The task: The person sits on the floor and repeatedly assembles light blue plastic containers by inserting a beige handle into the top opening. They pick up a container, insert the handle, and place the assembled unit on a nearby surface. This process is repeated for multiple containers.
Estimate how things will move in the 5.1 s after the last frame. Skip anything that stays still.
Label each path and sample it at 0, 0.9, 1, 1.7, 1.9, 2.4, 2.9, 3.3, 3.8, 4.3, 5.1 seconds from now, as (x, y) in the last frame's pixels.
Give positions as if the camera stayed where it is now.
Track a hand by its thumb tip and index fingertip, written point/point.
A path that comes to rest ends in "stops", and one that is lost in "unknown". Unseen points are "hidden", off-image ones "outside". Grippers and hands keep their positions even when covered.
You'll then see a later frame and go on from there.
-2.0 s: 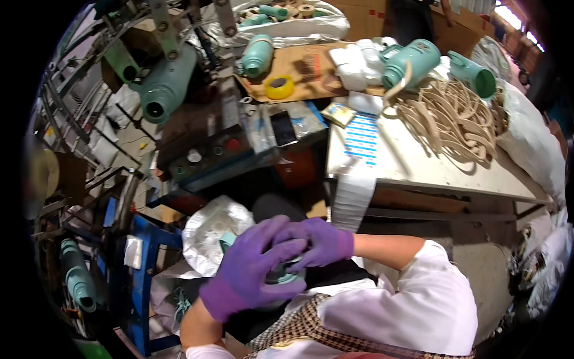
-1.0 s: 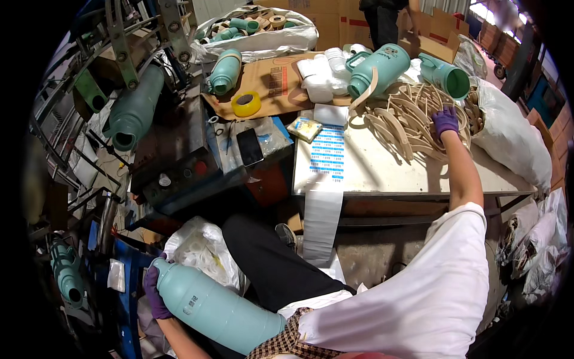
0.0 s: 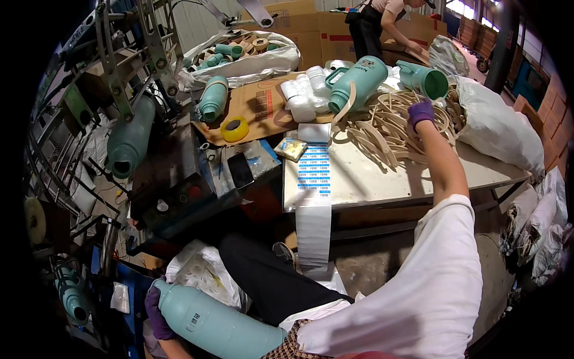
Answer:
light blue plastic thermos shell: (215, 325) (187, 349) (184, 351) (188, 351) (195, 345) (199, 333) (343, 96) hidden hidden hidden hidden
beige curved handle: (414, 112) (122, 261) (122, 263) (121, 276) (127, 269) (211, 261) (355, 69) hidden hidden hidden hidden
left hand: (153, 288)/(162, 278) (146, 316)/(154, 293) (145, 319)/(153, 294) (136, 314)/(147, 291) (152, 323)/(160, 308) (203, 347)/(188, 320) (203, 345)/(208, 336) outside outside outside outside
right hand: (411, 117)/(413, 113) (166, 263)/(155, 265) (163, 264)/(153, 268) (182, 298)/(162, 286) (180, 270)/(159, 262) (175, 273)/(170, 274) (392, 132)/(378, 123) (330, 115)/(333, 103) (211, 267)/(205, 266) (217, 294)/(213, 295) outside

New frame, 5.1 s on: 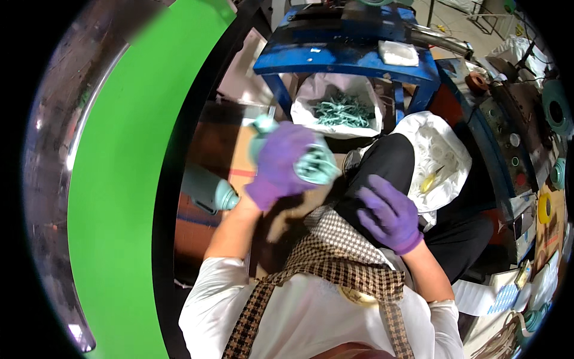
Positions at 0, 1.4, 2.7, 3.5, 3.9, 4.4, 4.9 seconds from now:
light blue plastic thermos shell: (289, 154) (334, 148) (368, 164) (376, 163) (408, 161) (401, 166) (402, 170)
left hand: (318, 175)/(313, 142) (317, 174)/(292, 134) (342, 186)/(343, 148) (371, 198)/(384, 172) (351, 238)/(365, 236) (355, 247)/(372, 252) (362, 248)/(379, 255)
right hand: (367, 212)/(364, 192) (410, 159)/(412, 160) (334, 196)/(338, 189) (347, 201)/(347, 193) (486, 297)/(491, 297) (491, 305)/(493, 306) (439, 144)/(439, 145)

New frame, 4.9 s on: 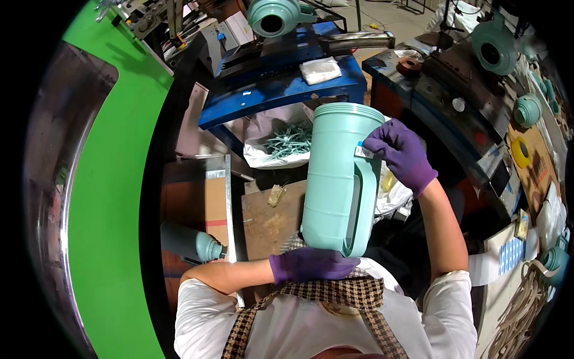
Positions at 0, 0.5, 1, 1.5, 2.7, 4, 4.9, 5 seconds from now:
light blue plastic thermos shell: (343, 180) (307, 192) (209, 144) (274, 17) (277, 10) stops
light blue plastic thermos shell: (274, 13) (274, 13) (285, 6) (367, 228) (320, 124) (494, 47) stops
light blue plastic thermos shell: (494, 47) (494, 47) (494, 47) (494, 47) (503, 45) (455, 255) (418, 220) (410, 213)
small blue and white sticker: (363, 149) (336, 158) (194, 103) hidden hidden hidden hidden hidden
left hand: (334, 261)/(353, 263) (298, 273)/(269, 228) (205, 217)/(188, 192) (279, 58)/(268, 21) (244, 126)/(239, 107) (517, 142)/(522, 115) (426, 128)/(437, 124) (419, 110)/(432, 116)
right hand: (369, 144)/(371, 144) (346, 137)/(351, 125) (289, 53)/(289, 38) (420, 233)/(432, 224) (488, 84)/(491, 65) (432, 270)/(448, 262) (502, 353)/(500, 349) unknown

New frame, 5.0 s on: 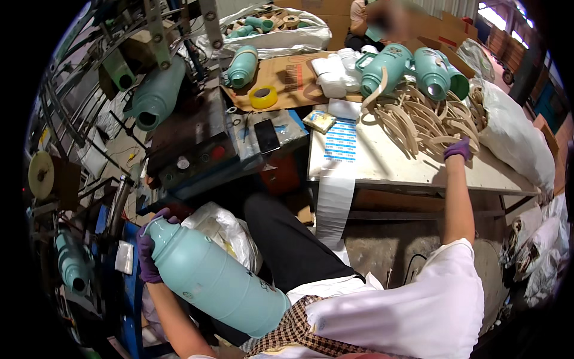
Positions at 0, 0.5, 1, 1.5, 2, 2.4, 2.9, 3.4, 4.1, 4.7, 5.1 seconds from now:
light blue plastic thermos shell: (73, 262) (73, 262) (73, 262) (73, 262) (73, 262) (73, 262) (73, 262) (73, 262) (68, 256) (111, 303) (138, 271)
light blue plastic thermos shell: (217, 278) (231, 283) (213, 286) (195, 309) (200, 304) (209, 305) (200, 303) (361, 65) (400, 47) (427, 37) (294, 57)
beige curved handle: (441, 141) (452, 67) (187, 129) (142, 304) (141, 205) (140, 221) (263, 241) (363, 44) hidden hidden hidden
left hand: (146, 237)/(168, 210) (167, 232)/(179, 224) (169, 236)/(184, 205) (159, 266)/(163, 231) (139, 275)/(148, 235) (164, 270)/(164, 249) (231, 304)/(219, 292) (209, 307)/(207, 297) (91, 255)/(65, 247) outside (163, 333)/(168, 308)
right hand: (464, 134)/(460, 136) (451, 97)/(456, 90) (260, 162)/(242, 150) (204, 290)/(182, 279) (195, 229)/(176, 220) (198, 190)/(178, 221) (191, 218)/(174, 232) (419, 102)/(402, 96) (368, 64)/(373, 59) (377, 45)/(388, 36) (159, 123)/(161, 89)

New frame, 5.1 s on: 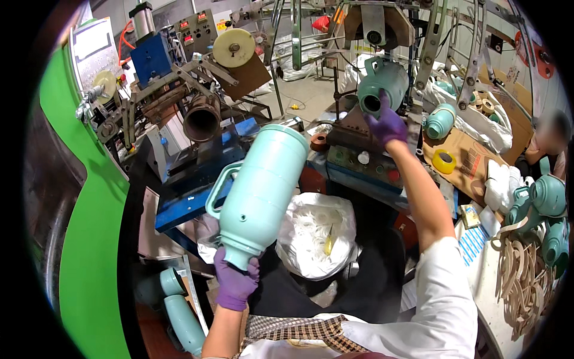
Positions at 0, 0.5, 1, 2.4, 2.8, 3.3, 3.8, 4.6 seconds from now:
light blue plastic thermos shell: (262, 193) (324, 133) (391, 84) (386, 93) stops
light blue plastic thermos shell: (383, 87) (407, 238) (372, 289) (318, 264) (314, 270) (333, 270) (306, 269) (315, 274)
beige curved handle: hidden hidden hidden hidden hidden (433, 163) (277, 186) (321, 164)
left hand: (221, 245)/(246, 236) (286, 172)/(285, 159) (374, 92)/(379, 102) (323, 194)/(328, 196) (306, 199)/(311, 199) (328, 202)/(339, 201) (303, 216)/(311, 211) (312, 209)/(320, 213)
right hand: (371, 115)/(388, 91) (455, 279)/(461, 259) (403, 295)/(399, 283) unknown

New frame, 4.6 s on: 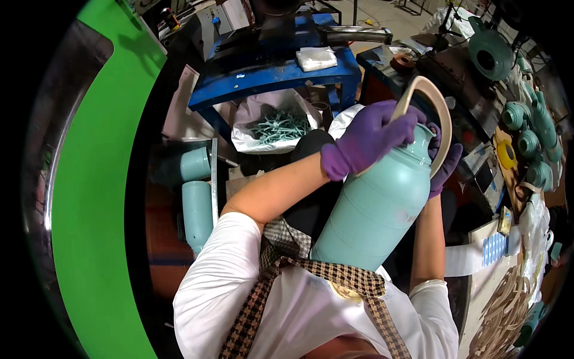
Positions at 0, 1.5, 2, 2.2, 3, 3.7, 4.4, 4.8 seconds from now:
light blue plastic thermos shell: (197, 215) (197, 215) (200, 217) (195, 220) (194, 231) (248, 175) (276, 167) (247, 108)
light blue plastic sprue: hidden hidden hidden hidden (200, 210) (302, 195) (317, 203) hidden
left hand: (410, 129)/(412, 136) (233, 184)/(246, 196) (201, 252)/(207, 251) (192, 252)/(198, 247) (209, 221)/(193, 196) (301, 192)/(291, 173) (314, 201)/(314, 186) (265, 120)/(229, 93)
right hand: (458, 146)/(430, 121) (487, 357)/outside (426, 352)/outside (424, 348)/outside (346, 186)/(335, 180) (301, 221)/(293, 202) (311, 224)/(305, 210) (367, 172)/(361, 165)

